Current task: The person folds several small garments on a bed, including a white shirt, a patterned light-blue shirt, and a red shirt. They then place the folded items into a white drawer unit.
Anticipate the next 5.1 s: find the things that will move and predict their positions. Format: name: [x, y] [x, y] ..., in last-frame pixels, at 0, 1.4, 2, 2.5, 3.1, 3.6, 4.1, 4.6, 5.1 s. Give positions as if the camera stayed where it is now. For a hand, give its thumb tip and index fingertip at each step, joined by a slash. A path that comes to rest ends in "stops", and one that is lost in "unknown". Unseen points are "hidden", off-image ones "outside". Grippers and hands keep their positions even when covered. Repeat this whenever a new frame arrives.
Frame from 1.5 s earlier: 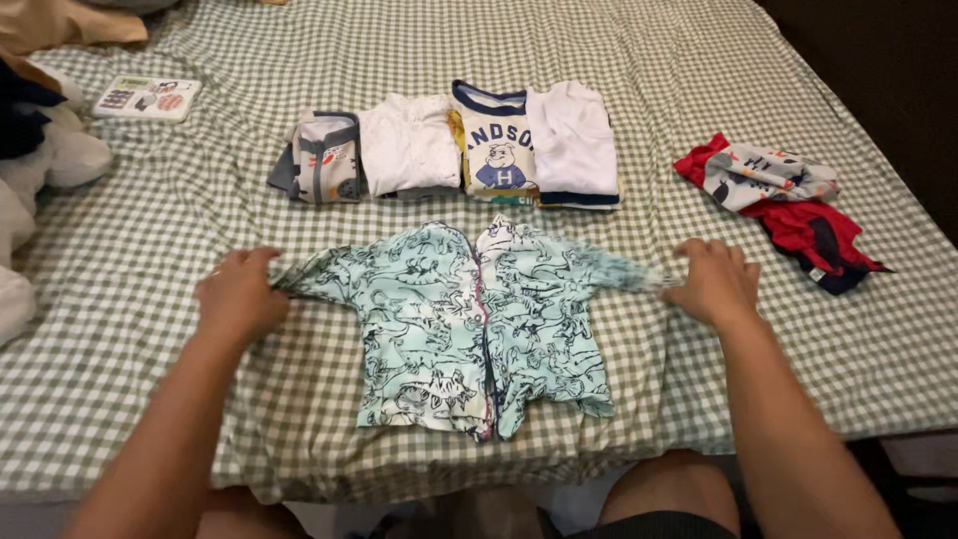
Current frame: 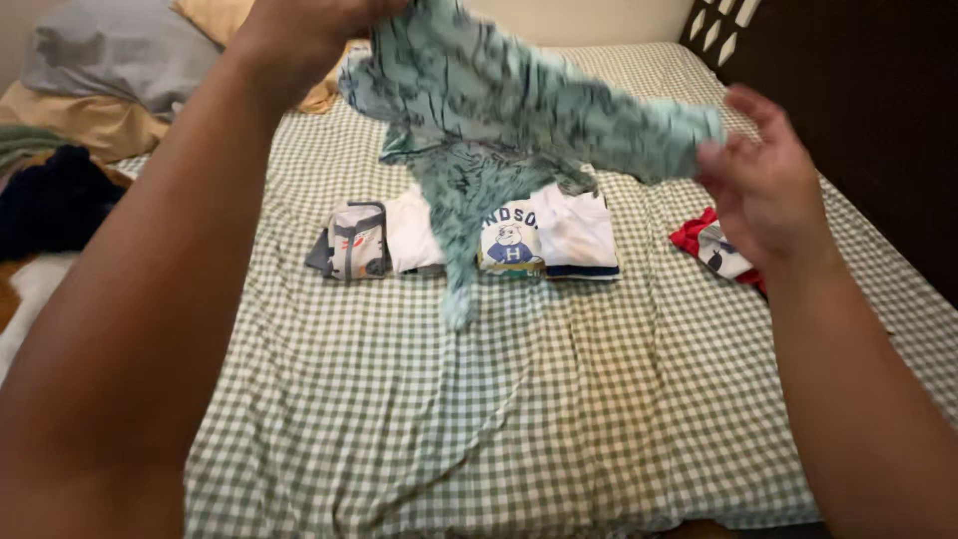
light-blue patterned shirt: [494, 127] [479, 370] [482, 364] [491, 360] [507, 357] [504, 387] [484, 400] [494, 404] [506, 398]
left hand: [390, 2]/[389, 6] [423, 400]/[411, 401] [418, 410]/[412, 396] [414, 418]/[413, 403] [465, 276]/[447, 271] [441, 381]/[443, 371] [433, 369]/[435, 356] [460, 370]/[450, 370] [449, 350]/[433, 355]
right hand: [717, 157]/[735, 108] [506, 334]/[495, 331] [498, 354]/[503, 341] [523, 437]/[531, 404] [557, 299]/[555, 282] [588, 420]/[585, 406] [483, 367]/[456, 354] [520, 379]/[545, 367] [544, 377]/[567, 361]

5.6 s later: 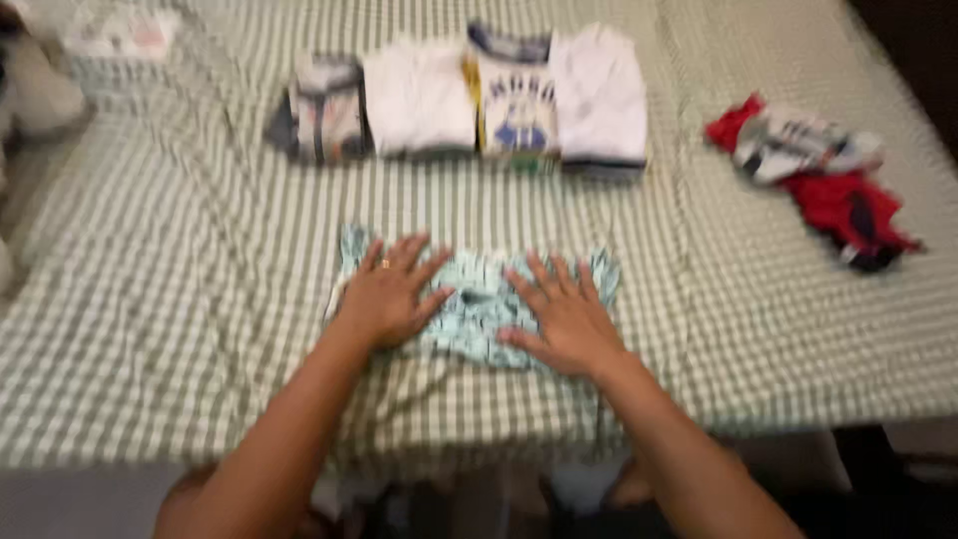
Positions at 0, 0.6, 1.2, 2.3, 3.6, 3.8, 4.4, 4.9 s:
light-blue patterned shirt: [479, 305] [467, 297] [385, 290] [385, 296] [373, 307] [362, 314] [336, 113] [295, 105]
left hand: [448, 296]/[449, 252] [521, 407]/[498, 313] [311, 370]/[290, 349] [344, 303]/[325, 259] [302, 305]/[288, 279] [289, 308]/[276, 283] [287, 76]/[247, 34] [308, 134]/[292, 97]
right hand: [502, 334]/[513, 269] [539, 307]/[564, 288] [318, 293]/[339, 255] [348, 344]/[364, 260] [371, 319]/[404, 295] [341, 298]/[366, 273] [305, 77]/[335, 15] [318, 135]/[344, 90]

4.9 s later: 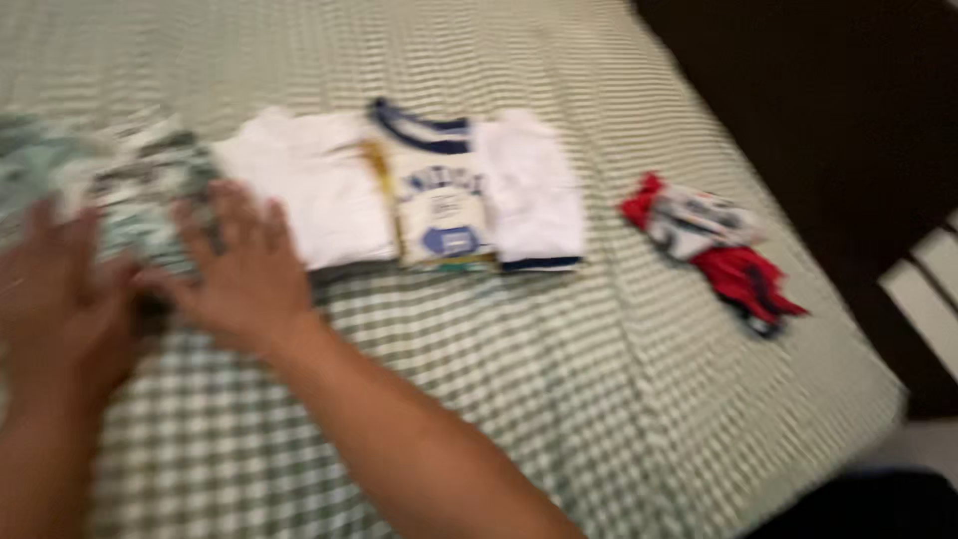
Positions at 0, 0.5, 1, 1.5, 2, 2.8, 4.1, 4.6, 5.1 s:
grey patterned sun hat: [700, 222] [700, 222] [794, 161] outside outside hidden hidden hidden hidden
red polo shirt: [741, 279] [741, 279] [741, 279] [741, 279] [741, 279] [735, 206] [384, 467] [446, 497] [68, 159]
left hand: [128, 270]/[86, 218] [216, 345]/[201, 320] [291, 394]/[281, 358] outside/[871, 240] outside/[691, 527] [594, 406]/[574, 364] outside outside unknown
right hand: [147, 275]/[187, 196] [681, 263]/[684, 253] [903, 126]/[915, 105] outside [868, 411]/[839, 327] [812, 264]/[861, 259] outside [738, 461]/[651, 476] unknown

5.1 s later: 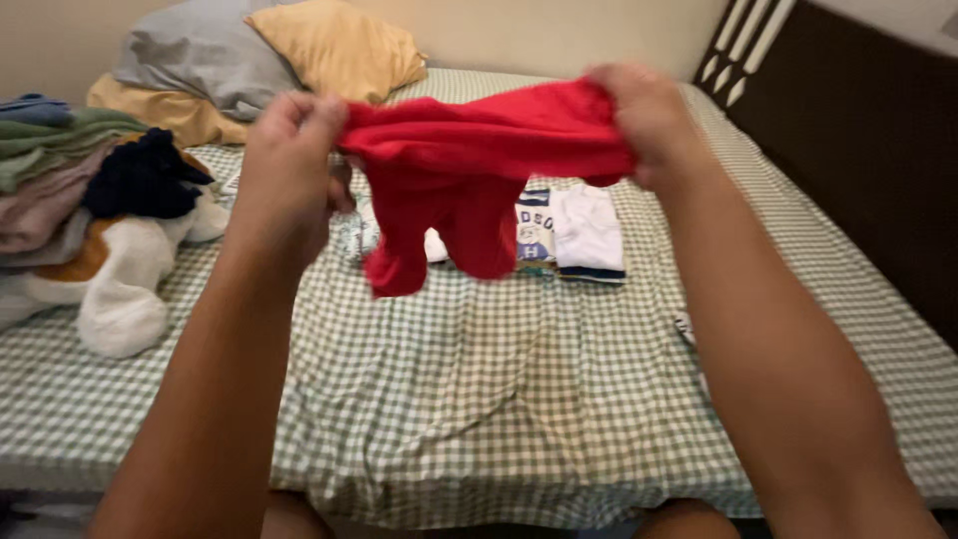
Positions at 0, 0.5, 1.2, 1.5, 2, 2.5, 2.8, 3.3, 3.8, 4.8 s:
red polo shirt: [472, 165] [498, 376] [503, 336] [512, 349] [510, 334] [501, 383] [504, 381] [511, 355] [513, 336] [540, 327]
left hand: [329, 114]/[341, 126] [379, 373]/[354, 359] [353, 343]/[370, 343] [409, 397]/[402, 357] [383, 311]/[392, 310] [367, 459]/[356, 460] [367, 426]/[374, 411] [345, 232]/[355, 237] [419, 265]/[424, 256] [392, 157]/[391, 146]
right hand: [594, 85]/[579, 98] [592, 385]/[619, 371] [597, 361]/[601, 346] [598, 393]/[600, 368] [614, 364]/[612, 344] [621, 424]/[618, 419] [654, 445]/[635, 402] [669, 299]/[667, 302] [571, 364]/[576, 332] [738, 280]/[722, 272]

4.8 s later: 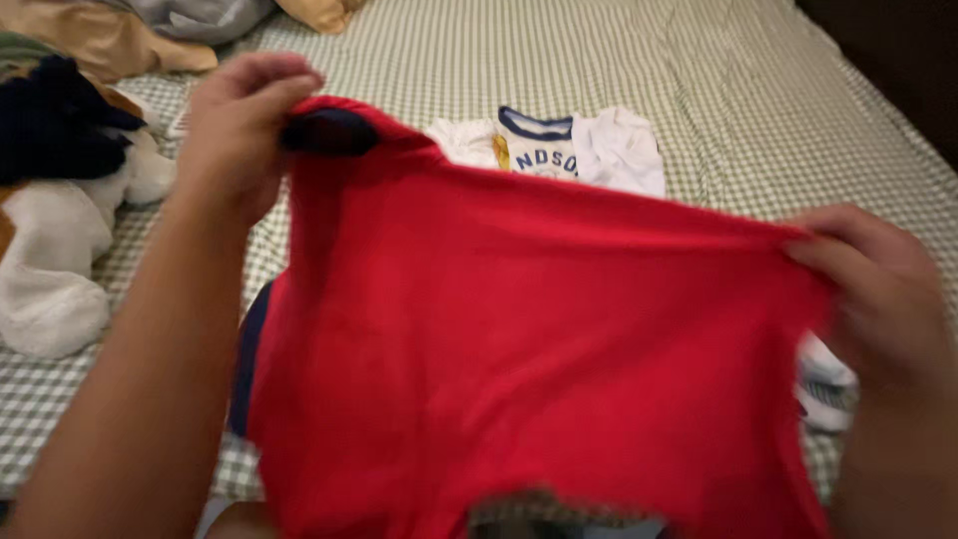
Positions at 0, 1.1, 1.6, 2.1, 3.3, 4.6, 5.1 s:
red polo shirt: [524, 337] [522, 317] [508, 263] [511, 135] [513, 318] [534, 328] [523, 322]
left hand: [300, 77]/[299, 60] [364, 315]/[361, 310] [192, 114]/[210, 97] outside [344, 338]/[355, 332] [404, 338]/[412, 290] [433, 281]/[419, 264]
right hand: [809, 251]/[786, 238] [700, 305]/[685, 312] [832, 173]/[814, 171] [882, 31]/[867, 20] [728, 342]/[714, 337] [454, 339]/[450, 289] [572, 278]/[577, 261]

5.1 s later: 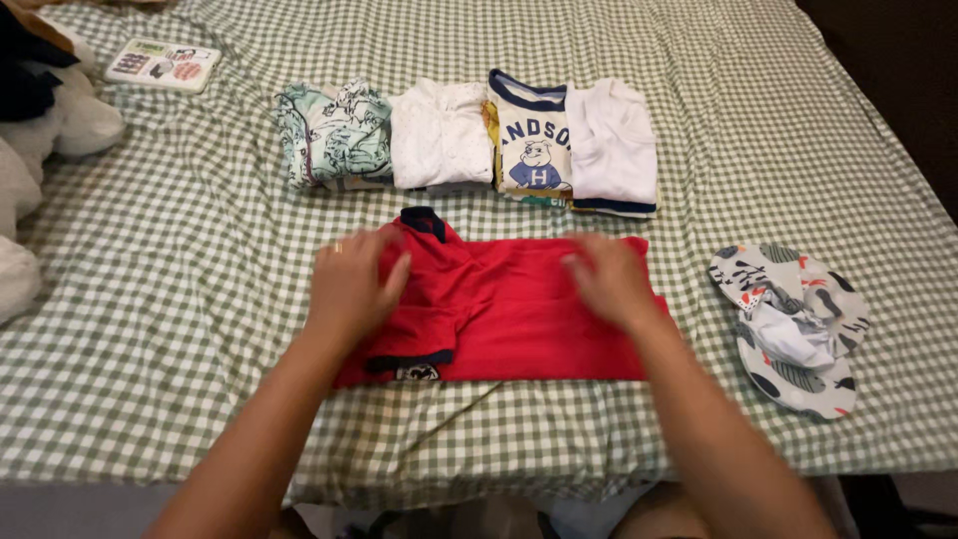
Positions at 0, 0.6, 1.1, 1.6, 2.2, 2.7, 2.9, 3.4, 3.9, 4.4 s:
red polo shirt: [509, 307] [506, 315] [508, 356] [504, 346] [477, 350] [475, 337] [490, 338] [344, 352] stops
left hand: [407, 261]/[391, 240] [382, 246]/[391, 226] [411, 353]/[401, 317] [423, 309]/[427, 274] [309, 315]/[280, 313] [308, 294]/[296, 273] [382, 322]/[381, 291] [236, 310]/[291, 296] [276, 356]/[253, 324] [249, 373]/[231, 348]
right hand: [563, 259]/[569, 239] [648, 282]/[654, 280] [643, 339]/[644, 305] [595, 354]/[619, 299] [595, 346]/[638, 301] [625, 331]/[644, 338] [638, 323]/[641, 319] [351, 271]/[361, 270] [334, 433]/[343, 330] [345, 443]/[303, 343]

